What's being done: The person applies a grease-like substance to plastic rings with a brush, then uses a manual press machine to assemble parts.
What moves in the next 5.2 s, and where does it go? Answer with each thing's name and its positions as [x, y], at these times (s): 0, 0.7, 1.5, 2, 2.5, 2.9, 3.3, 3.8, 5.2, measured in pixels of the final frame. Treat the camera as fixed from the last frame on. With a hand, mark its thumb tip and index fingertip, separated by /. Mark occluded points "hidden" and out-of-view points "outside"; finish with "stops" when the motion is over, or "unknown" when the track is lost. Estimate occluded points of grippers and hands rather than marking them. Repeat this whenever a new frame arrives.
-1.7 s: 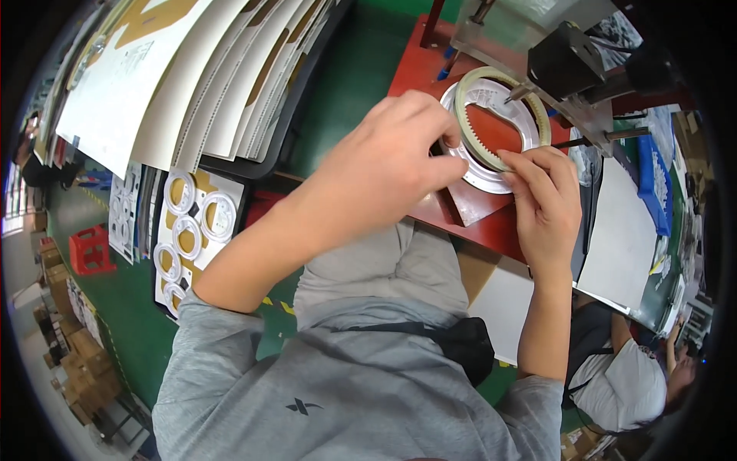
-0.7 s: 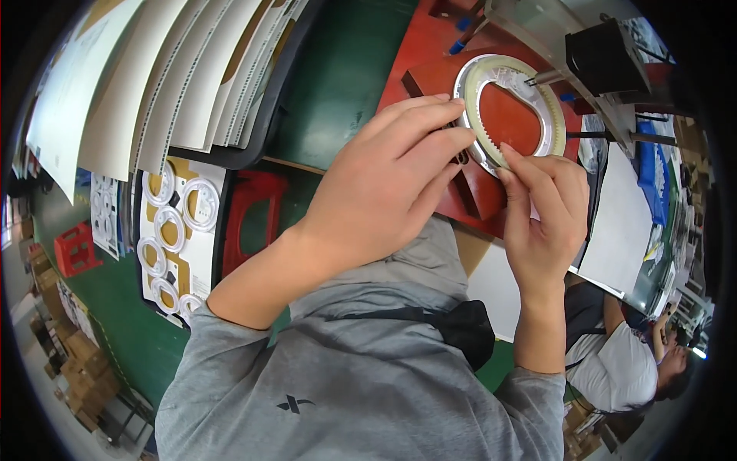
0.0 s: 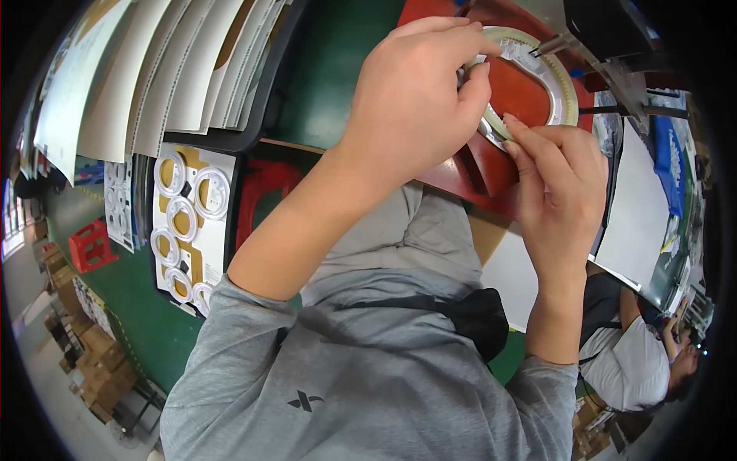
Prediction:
yellowish toothed ring with strap and clip: [521, 92] [520, 89] [510, 89] [533, 126] [536, 228] [578, 227] [648, 221] [665, 233] [665, 233]
white plastic ring housing: [516, 92] [519, 93] [508, 91] [528, 124] [538, 207] [584, 228] [648, 223] [666, 236] [666, 236]
left hand: [483, 65]/[490, 49] [480, 64]/[490, 54] [470, 62]/[446, 27] [492, 121]/[481, 110] [455, 278]/[470, 227] [513, 282]/[527, 260] [476, 294]/[461, 311] [462, 246]/[465, 250] [233, 211]/[225, 196]
right hand: [515, 150]/[513, 125] [532, 90]/[548, 63] unknown

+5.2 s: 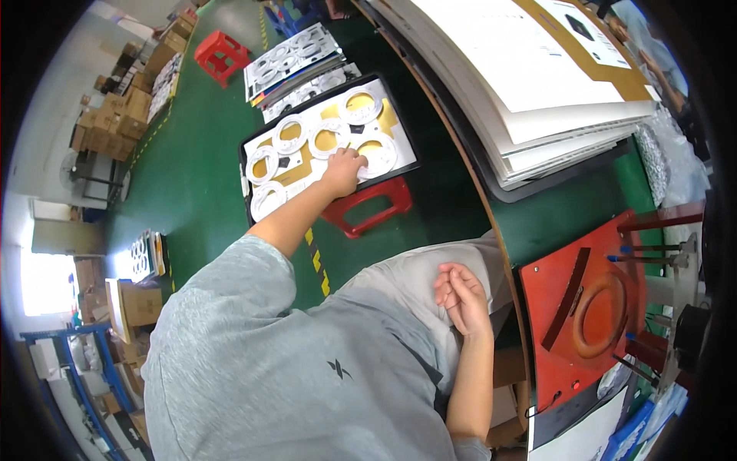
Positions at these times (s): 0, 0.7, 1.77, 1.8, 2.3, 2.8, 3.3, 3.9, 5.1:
white plastic ring housing: [372, 156] [569, 280] [601, 316] stops
yellowish toothed ring with strap and clip: hidden hidden outside outside outside outside [507, 288] [529, 388] [515, 386]
black grease brush: [585, 412] [585, 412] [585, 412] [585, 412] [585, 412] [585, 412] [585, 412] [585, 412] [613, 385]
left hand: [358, 179]/[366, 165] [562, 271]/[584, 232] unknown
right hand: [456, 270]/[442, 267] [450, 270]/[435, 263] [450, 267]/[434, 263] [449, 267]/[433, 262] [452, 266]/[436, 258] [437, 250]/[423, 243] [451, 377]/[488, 307] [545, 404]/[546, 407] [602, 404]/[602, 403]

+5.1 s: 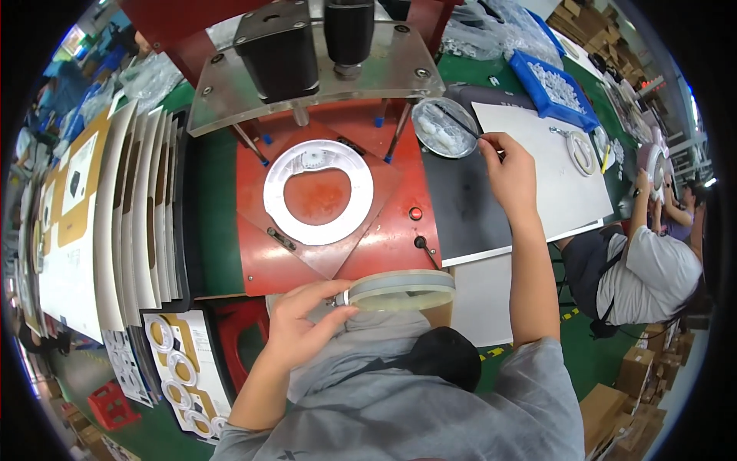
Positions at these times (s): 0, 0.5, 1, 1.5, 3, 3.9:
yellowish toothed ring with strap and clip: [401, 290] [401, 290] [407, 331] [394, 299] [373, 310] [334, 206]
black grease brush: [464, 126] [463, 123] [487, 144] [479, 216] [505, 145] [457, 188]
left hand: [351, 311]/[347, 285] [351, 312]/[347, 286] [342, 327]/[349, 299] [312, 276]/[320, 243] [304, 314]/[315, 294] [297, 213]/[275, 204]
right hand: [483, 142]/[484, 140] [486, 139]/[486, 134] [515, 169]/[508, 162] [519, 244]/[512, 223] [527, 176]/[520, 166] [319, 261]/[319, 229]

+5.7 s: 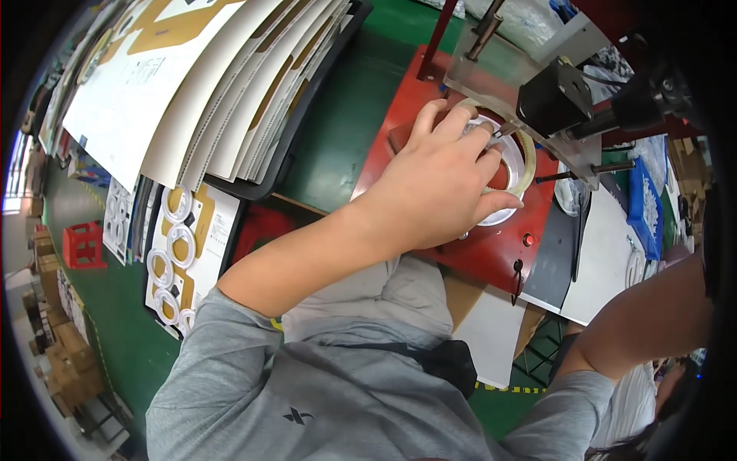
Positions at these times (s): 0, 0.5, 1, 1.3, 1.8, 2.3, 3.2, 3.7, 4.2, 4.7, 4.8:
yellowish toothed ring with strap and clip: [493, 150] [508, 173] [489, 148] [490, 149] [490, 149] [490, 149] [486, 151] [487, 151] [488, 150] [488, 162] [485, 166]
left hand: [505, 206]/[497, 156] [516, 205]/[507, 155] [459, 184]/[466, 148] [384, 163]/[378, 136] [376, 161]/[373, 139] [410, 174]/[411, 151] [448, 205]/[451, 196] [437, 196]/[440, 187] [430, 208]/[446, 192] [418, 213]/[447, 189] [418, 211]/[444, 185]

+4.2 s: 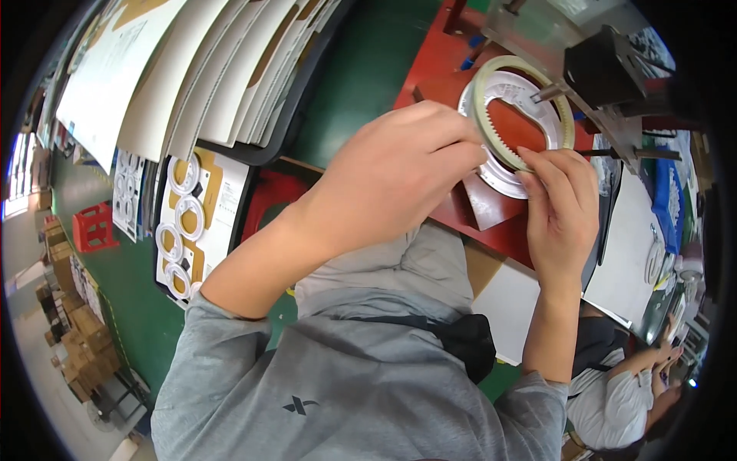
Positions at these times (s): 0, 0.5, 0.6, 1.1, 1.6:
yellowish toothed ring with strap and clip: [523, 115] [524, 128] stops
left hand: [459, 176]/[476, 159] [445, 181]/[479, 155] [444, 178]/[475, 150] [477, 113]/[479, 96] [480, 105]/[495, 96]
right hand: [524, 176]/[527, 155] [513, 185]/[516, 164] [509, 186]/[512, 163] [501, 186]/[507, 165] [506, 192]/[504, 163]

